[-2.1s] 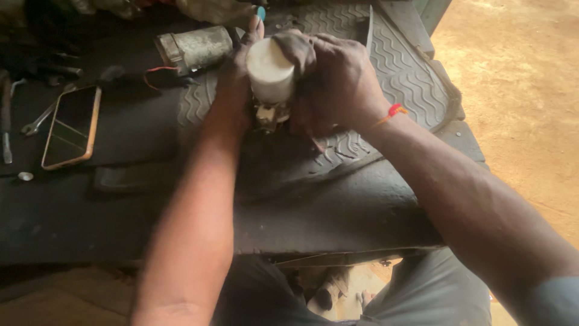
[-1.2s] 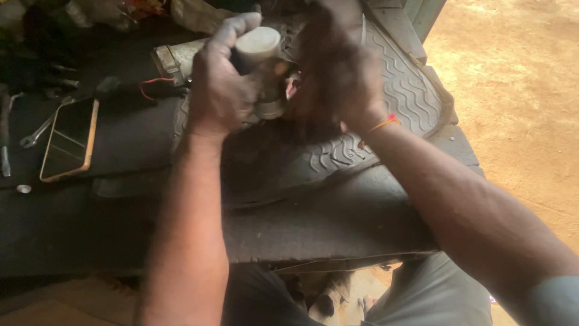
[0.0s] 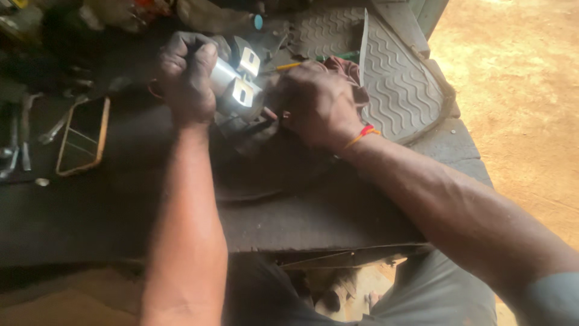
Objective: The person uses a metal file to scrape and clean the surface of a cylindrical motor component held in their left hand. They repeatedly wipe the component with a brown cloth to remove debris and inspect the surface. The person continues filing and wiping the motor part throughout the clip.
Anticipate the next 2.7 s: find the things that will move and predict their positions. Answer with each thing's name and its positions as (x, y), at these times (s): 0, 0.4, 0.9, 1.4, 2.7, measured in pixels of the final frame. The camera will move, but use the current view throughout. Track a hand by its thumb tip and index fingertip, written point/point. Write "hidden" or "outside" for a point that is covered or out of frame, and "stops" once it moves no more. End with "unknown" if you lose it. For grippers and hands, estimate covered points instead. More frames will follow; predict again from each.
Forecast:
silver cylindrical motor component: (230, 83) (241, 84) (235, 82) (255, 48) (250, 74)
reddish-brown cloth: (337, 81) (332, 87) (326, 89) (300, 122) (308, 105)
left hand: (210, 48)/(213, 49) (223, 37)/(222, 45) (207, 34)/(210, 47) (275, 32)/(250, 25) (277, 66)/(254, 44)
right hand: (287, 103)/(279, 84) (278, 105)/(265, 82) (274, 133)/(259, 117) (278, 98)/(284, 60) (291, 84)/(285, 60)

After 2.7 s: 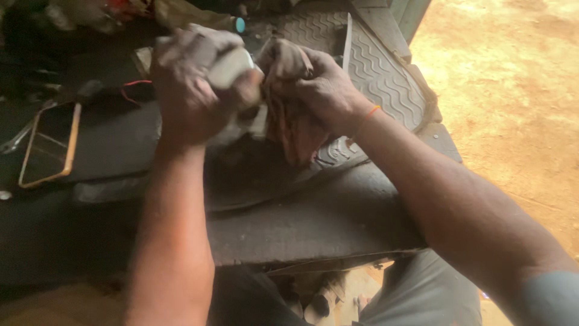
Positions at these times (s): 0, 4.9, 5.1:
silver cylindrical motor component: (233, 77) hidden (219, 65)
reddish-brown cloth: (294, 109) (245, 112) (243, 107)
right hand: (276, 87)/(269, 63) (217, 81)/(238, 90) (220, 96)/(233, 89)

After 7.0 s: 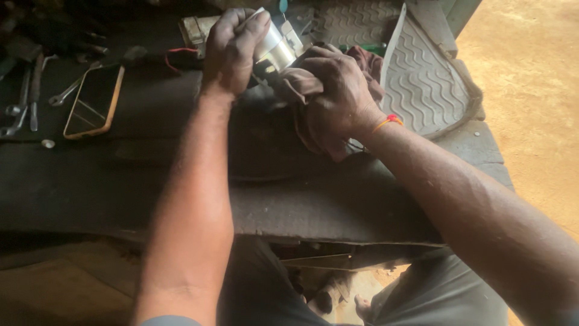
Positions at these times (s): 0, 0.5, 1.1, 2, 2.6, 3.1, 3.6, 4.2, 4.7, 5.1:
silver cylindrical motor component: (272, 45) (268, 50) (265, 54) (262, 56) (269, 57) (250, 49) (255, 74) (280, 97) (286, 106) (284, 99)
reddish-brown cloth: (312, 95) (351, 73) (320, 97) (349, 77) (344, 73) (361, 77) (345, 92) (451, 26) (467, 17) (310, 53)
left hand: (262, 16)/(263, 21) (266, 13)/(258, 20) (263, 24)/(261, 21) (256, 23)/(258, 27) (263, 26)/(264, 21) outside/(231, 8) (245, 28)/(246, 35) (281, 58)/(280, 67) (288, 66)/(287, 79) (286, 60)/(288, 64)
right hand: (299, 84)/(288, 74) (283, 115)/(274, 99) (301, 91)/(297, 73) (279, 112)/(275, 84) (286, 116)/(295, 76) (415, 26)/(417, 34) (373, 119)/(337, 86) (465, 14)/(443, 12) (456, 14)/outside (380, 61)/(400, 47)

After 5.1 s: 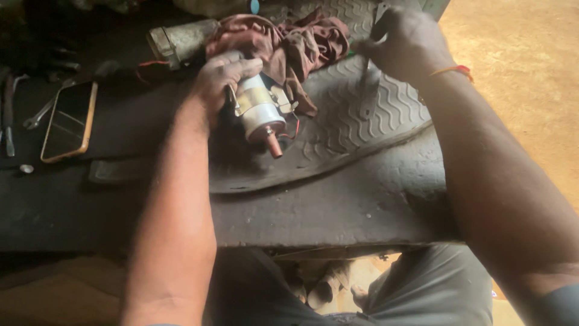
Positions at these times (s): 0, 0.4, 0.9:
long flat metal file blade: (371, 68) (367, 45) (370, 57)
right hand: (355, 53)/(375, 35) (358, 70)/(381, 31) (393, 40)/(393, 37)

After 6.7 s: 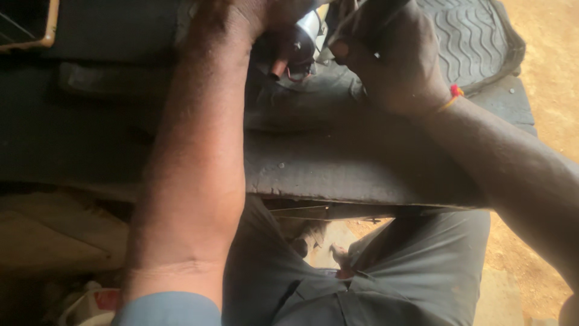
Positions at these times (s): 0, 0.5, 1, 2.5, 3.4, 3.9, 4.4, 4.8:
silver cylindrical motor component: hidden hidden (298, 38) hidden (296, 33) (295, 34) (295, 36) (286, 24)
long flat metal file blade: (366, 13) (362, 12) (358, 12) (379, 6) (368, 10) (367, 11) outside (396, 1)
right hand: (338, 46)/(350, 46) (340, 33)/(346, 33) (334, 51)/(349, 40) (328, 44)/(355, 16) (329, 39)/(352, 10) (329, 31)/(350, 14) (365, 10)/outside (341, 32)/(355, 23)

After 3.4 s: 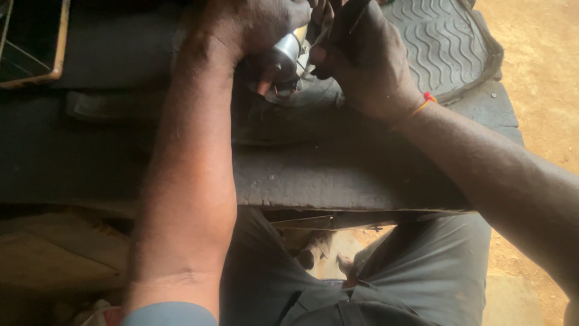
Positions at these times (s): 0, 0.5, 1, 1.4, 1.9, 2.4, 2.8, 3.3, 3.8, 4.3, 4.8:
silver cylindrical motor component: (288, 47) (287, 48) (286, 50) (278, 40) (276, 44) stops
long flat metal file blade: (353, 23) (351, 24) (384, 3) (378, 13) (397, 6) (398, 9) (400, 11) (443, 24) (437, 26) (424, 18) (405, 18)
left hand: (294, 15)/(299, 5) (291, 17)/(299, 7) (293, 15)/outside (284, 8)/outside (282, 11)/outside (286, 12)/outside (280, 13)/outside (285, 15)/outside (285, 12)/outside (284, 16)/outside (284, 17)/outside
right hand: (317, 51)/(338, 24) (317, 44)/(336, 27) (348, 24)/(367, 7) (328, 45)/(342, 35) (327, 45)/(342, 28) (326, 46)/(340, 26) (321, 49)/(339, 31) (317, 54)/(336, 32) (317, 55)/(341, 42) (320, 52)/(339, 35) (343, 46)/(356, 21)

